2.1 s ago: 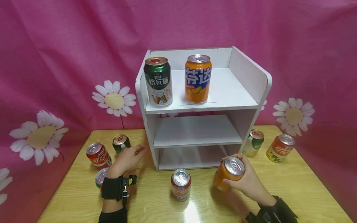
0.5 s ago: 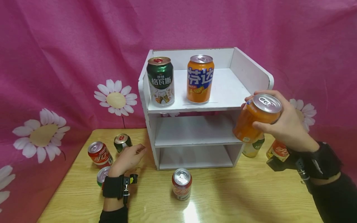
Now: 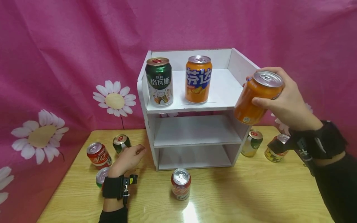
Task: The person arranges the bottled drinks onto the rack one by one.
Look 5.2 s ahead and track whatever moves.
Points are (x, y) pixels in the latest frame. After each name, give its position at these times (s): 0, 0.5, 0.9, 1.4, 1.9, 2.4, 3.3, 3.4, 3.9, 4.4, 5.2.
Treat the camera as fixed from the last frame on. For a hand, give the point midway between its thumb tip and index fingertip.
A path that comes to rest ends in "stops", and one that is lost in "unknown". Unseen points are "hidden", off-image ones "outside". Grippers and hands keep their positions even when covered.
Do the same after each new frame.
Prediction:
orange Fanta can: (258, 97) (252, 87) (248, 85) (245, 83) (243, 82) (239, 80) (237, 79) stops
right hand: (252, 88) (247, 77) (245, 75) (243, 72) (240, 78) (236, 81) (233, 81) stops

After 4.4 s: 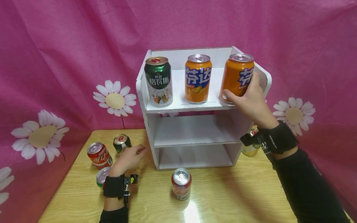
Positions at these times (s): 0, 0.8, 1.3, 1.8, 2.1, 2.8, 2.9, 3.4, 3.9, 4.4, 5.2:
left hand: (151, 147) (151, 147) (151, 148) (150, 148) (151, 148) (151, 148) (151, 148) (151, 148) (151, 148) (153, 149) (153, 159)
right hand: (234, 81) (233, 81) (235, 81) (232, 83) (232, 82) (232, 83) (232, 83) (232, 83) (232, 83) (235, 84) (241, 142)

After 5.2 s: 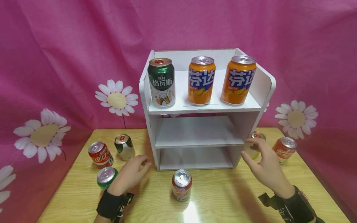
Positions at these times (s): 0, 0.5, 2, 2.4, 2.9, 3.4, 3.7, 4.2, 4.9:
green Sprite can: (107, 181) (107, 181) (115, 180) (127, 176) (138, 167) (155, 162) (165, 156) (167, 142) (171, 132)
left hand: (154, 160) (130, 164) (125, 171) (136, 168) (148, 159) (166, 152) (176, 146) (181, 134) (177, 122)
right hand: (243, 145) (243, 162) (241, 165) (241, 166) (242, 165) (237, 171) (233, 174) (227, 173) (228, 173)

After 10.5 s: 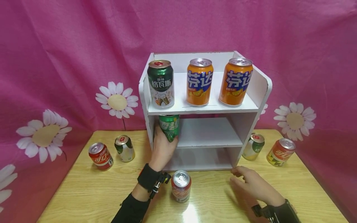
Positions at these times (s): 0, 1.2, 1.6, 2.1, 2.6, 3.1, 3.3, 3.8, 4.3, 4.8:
red Coca-Cola can: (181, 186) (181, 186) (181, 186) (181, 186) (181, 185) (181, 185) (184, 182) (198, 169) (210, 146) (206, 134)
left hand: (171, 128) (165, 143) (154, 144) (147, 142) (146, 142) (149, 142) stops
right hand: (229, 173) (230, 173) (223, 173) (200, 179) (180, 182) (179, 186) (181, 181) (193, 163) (205, 141) (203, 129)

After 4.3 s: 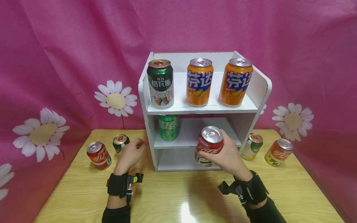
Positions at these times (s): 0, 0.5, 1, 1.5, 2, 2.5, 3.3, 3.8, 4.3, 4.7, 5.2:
red Coca-Cola can: (209, 146) (206, 134) (202, 129) (201, 129) (201, 127) (201, 128) stops
right hand: (205, 141) (202, 129) (200, 122) (199, 127) (199, 127) (199, 126) (199, 127) stops

